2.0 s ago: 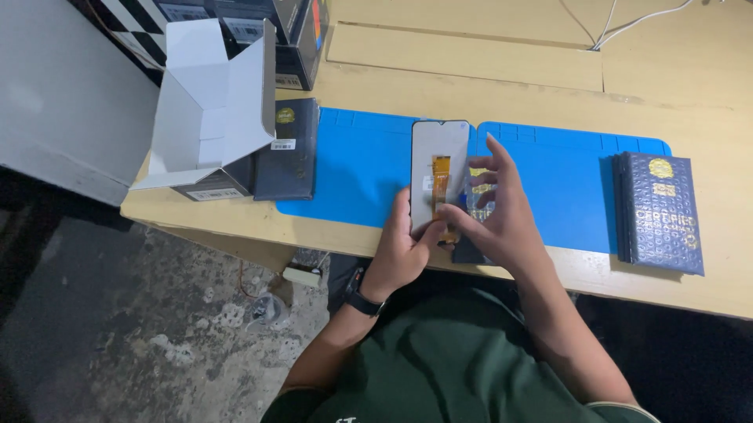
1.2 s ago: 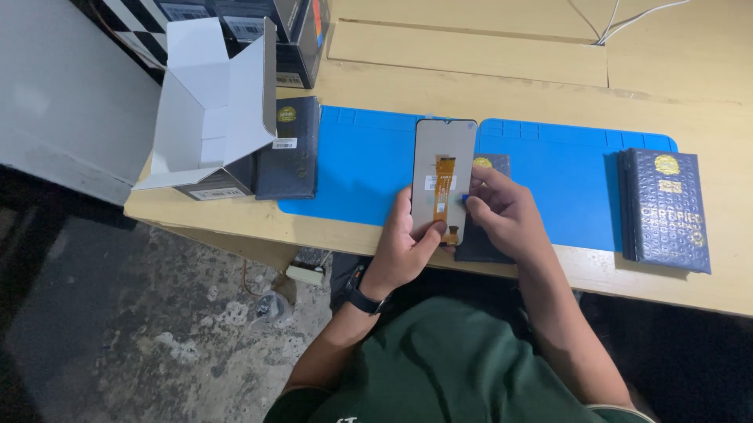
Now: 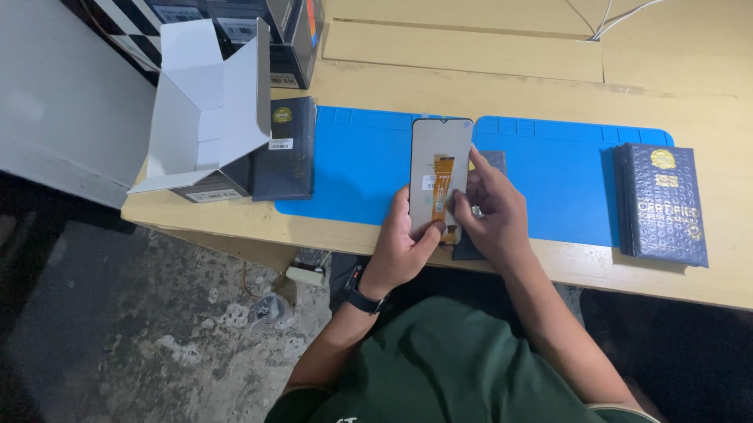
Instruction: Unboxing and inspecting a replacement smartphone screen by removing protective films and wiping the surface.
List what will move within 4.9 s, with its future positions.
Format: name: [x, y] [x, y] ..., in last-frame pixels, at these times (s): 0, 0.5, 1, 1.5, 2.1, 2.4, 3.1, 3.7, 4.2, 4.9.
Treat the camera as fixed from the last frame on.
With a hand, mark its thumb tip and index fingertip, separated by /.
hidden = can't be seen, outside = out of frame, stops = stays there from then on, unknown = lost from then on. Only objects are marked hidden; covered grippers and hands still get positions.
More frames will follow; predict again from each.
phone screen with orange flex cable: [440, 180] [461, 172] [580, 185] [604, 197] [598, 197] [595, 198] stops
dark bubble-wrap pouch with gold print: [478, 206] [478, 206] [483, 205] [477, 176] [426, 190] [426, 190] [433, 212] stops
left hand: [446, 226]/[431, 182] [454, 219]/[453, 182] [487, 271]/[504, 213] [468, 227]/[473, 212] [369, 194]/[363, 166] [463, 228]/[446, 187] [459, 239]/[468, 213] [463, 236]/[470, 225] [462, 234]/[501, 198] [459, 234]/[484, 189]
right hand: [459, 195]/[474, 147] [465, 231]/[478, 168] [568, 214]/[574, 192] [599, 213]/[617, 198] [593, 210]/[610, 195] [589, 214]/[604, 199] [588, 216]/[605, 202] [587, 219]/[608, 185] [585, 218]/[599, 191] [587, 219]/[602, 190]

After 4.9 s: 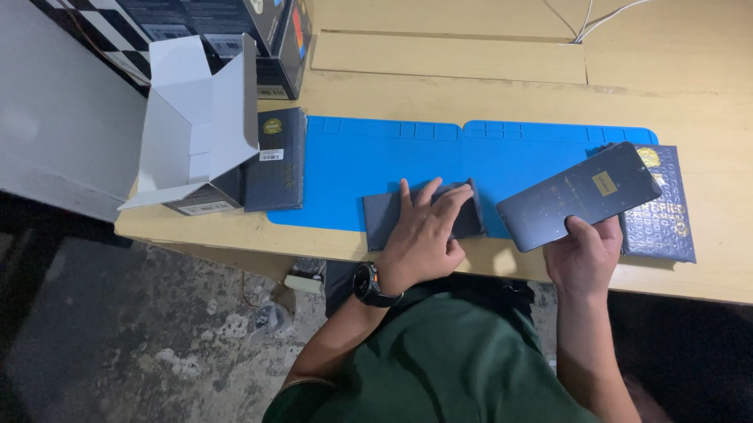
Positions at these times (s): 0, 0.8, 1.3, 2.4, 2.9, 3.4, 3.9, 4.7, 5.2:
phone screen with orange flex cable: [579, 196] [537, 200] [556, 190] [559, 203] [536, 212] hidden hidden hidden hidden
dark bubble-wrap pouch with gold print: [422, 215] [425, 215] [432, 215] [464, 212] [464, 214] [462, 213] [473, 209] [464, 215] [464, 216]
left hand: [449, 237]/[472, 192] [450, 242]/[487, 187] [454, 243]/[453, 188] [498, 244]/[499, 187] [490, 248]/[496, 194] [489, 246]/[495, 191] [476, 240]/[480, 184] [451, 262]/[440, 182] [444, 255]/[442, 183]
right hand: [575, 218]/[588, 189] [534, 218]/[537, 188] [542, 209]/[556, 187] [561, 217]/[566, 200] [601, 239]/[548, 195] [535, 224]/[539, 197] [541, 221]/[568, 184] [516, 227]/[521, 199] [523, 225]/[508, 203]

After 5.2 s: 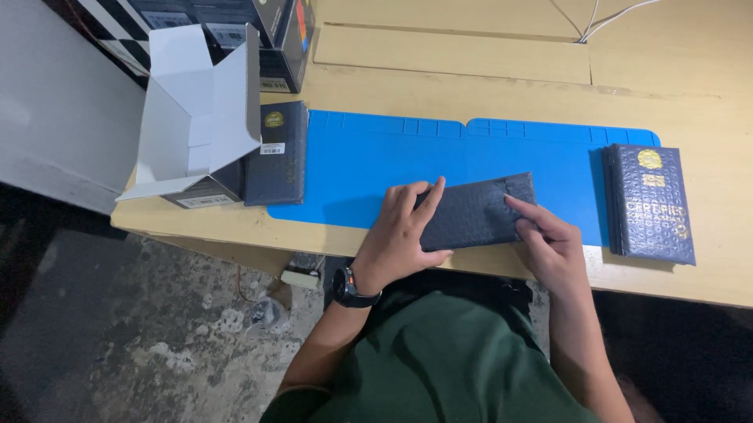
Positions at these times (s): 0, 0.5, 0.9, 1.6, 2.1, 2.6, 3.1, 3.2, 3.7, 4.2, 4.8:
dark bubble-wrap pouch with gold print: [471, 214] [474, 222] [488, 212] [632, 216] [662, 186] [662, 190] [664, 205] stops
dark bubble-wrap pouch with barcode label: [275, 153] [275, 153] [275, 153] [275, 153] [275, 153] [275, 153] [275, 153] [275, 153] [275, 153] [275, 161] [460, 225]
left hand: [446, 252]/[446, 180] [443, 257]/[461, 197] [455, 253]/[465, 204] [491, 287]/[504, 213] [486, 263]/[494, 233] [485, 264]/[492, 239] [451, 258]/[461, 244] [430, 248]/[440, 240] [290, 215]/[295, 183] [298, 205]/[309, 190] [400, 230]/[402, 230]
right hand: [525, 224]/[511, 202] [529, 232]/[519, 196] [553, 247]/[559, 179] [587, 272]/[589, 200] [628, 195]/[667, 167] [618, 204]/[657, 176] [488, 257]/[479, 247] [487, 259]/[478, 251] [480, 249]/[471, 240] [478, 251]/[468, 243] [507, 239]/[530, 179]

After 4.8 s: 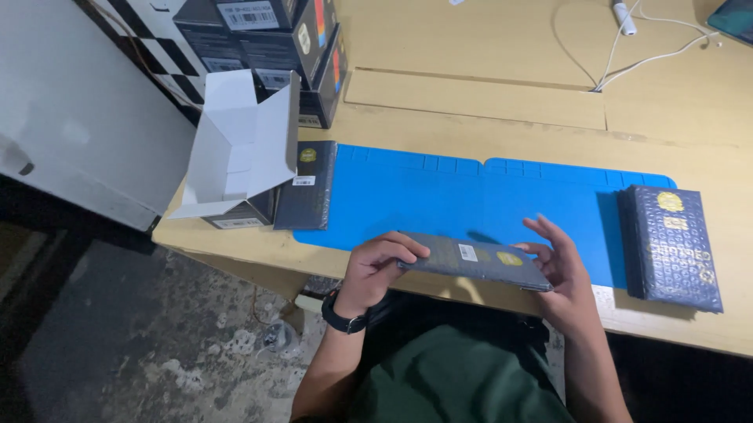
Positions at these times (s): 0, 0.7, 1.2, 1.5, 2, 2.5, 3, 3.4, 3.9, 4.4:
dark bubble-wrap pouch with barcode label: [473, 260] [486, 239] [472, 232] [472, 230] [477, 232] [479, 235] [473, 237] [473, 242] [480, 242] [477, 237]
left hand: [415, 261]/[416, 261] [432, 255]/[435, 251] [426, 247]/[427, 233] [427, 247]/[428, 233] [432, 250]/[431, 237] [431, 251]/[432, 239] [430, 252]/[429, 237] [429, 255]/[431, 241] [426, 249]/[429, 239] [417, 241]/[423, 230]
right hand: [520, 276]/[543, 218] [539, 263]/[578, 217] [518, 272]/[532, 233] [520, 266]/[529, 237] [530, 260]/[532, 250] [559, 253]/[558, 259] [528, 268]/[545, 245] [531, 252]/[541, 247] [554, 247]/[558, 256] [566, 258]/[571, 267]

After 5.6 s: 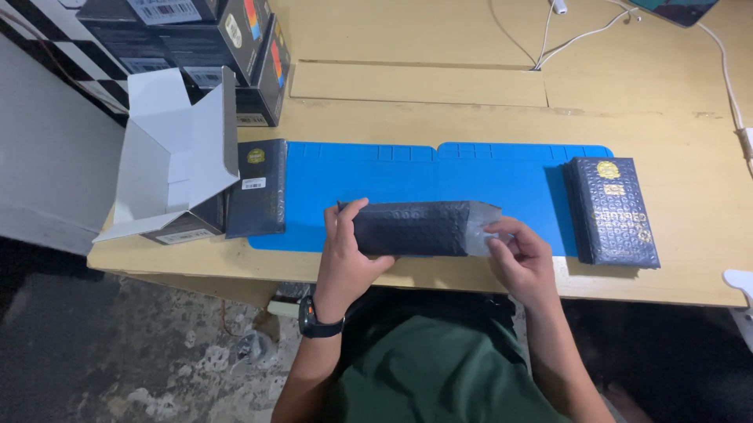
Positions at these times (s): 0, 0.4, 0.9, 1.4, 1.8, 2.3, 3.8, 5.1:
dark bubble-wrap pouch with barcode label: [414, 228] [416, 231] [417, 232] [408, 221] [390, 206] [397, 202] [376, 209] [424, 242]
black phone screen with flex cable: hidden hidden hidden [494, 226] [509, 215] [529, 208] [545, 212] [494, 213]
clear protective film with yellow sticker: hidden hidden hidden [494, 226] [509, 215] [529, 208] [545, 212] [494, 213]
left hand: [393, 256]/[367, 198] [395, 258]/[371, 197] [405, 259]/[374, 193] [392, 241]/[356, 188] [375, 232]/[334, 182] [385, 236]/[343, 179] [339, 229]/[322, 218] [423, 258]/[431, 230]
right hand: [495, 241]/[486, 234] [477, 249]/[471, 236] [470, 250]/[466, 245] [507, 234]/[507, 241] [552, 227]/[545, 231] [582, 219]/[574, 223] [579, 206]/[568, 204] [555, 214]/[536, 212]

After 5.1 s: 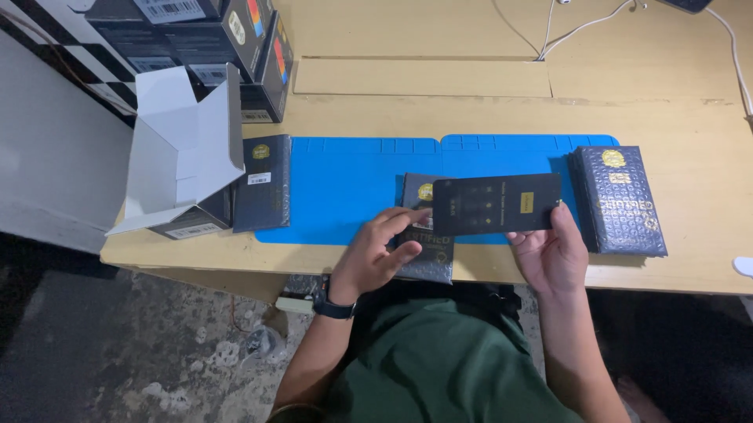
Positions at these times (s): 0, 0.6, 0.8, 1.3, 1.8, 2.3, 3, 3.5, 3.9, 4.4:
black phone screen with flex cable: [497, 203] [468, 211] [470, 212] [468, 209] [451, 196] [447, 200] stops
clear protective film with yellow sticker: [497, 203] [468, 211] [470, 212] [468, 209] [465, 212] [458, 223] [443, 247] [444, 247] stops
left hand: [426, 249]/[434, 221] [427, 250]/[418, 247] [429, 250]/[425, 231] [422, 246]/[419, 222] [395, 224]/[387, 201] [385, 222]/[380, 198] [379, 222]/[373, 199] [379, 222]/[373, 199] [383, 217]/[378, 198] [383, 218]/[380, 199]
right hand: [558, 203]/[540, 202] [537, 215]/[538, 205] [541, 218]/[543, 212] [526, 225]/[527, 222] [507, 232]/[504, 233] [505, 240]/[503, 244] [507, 242]/[503, 250] [508, 240]/[503, 247] [513, 241]/[509, 246] [515, 240]/[511, 245]

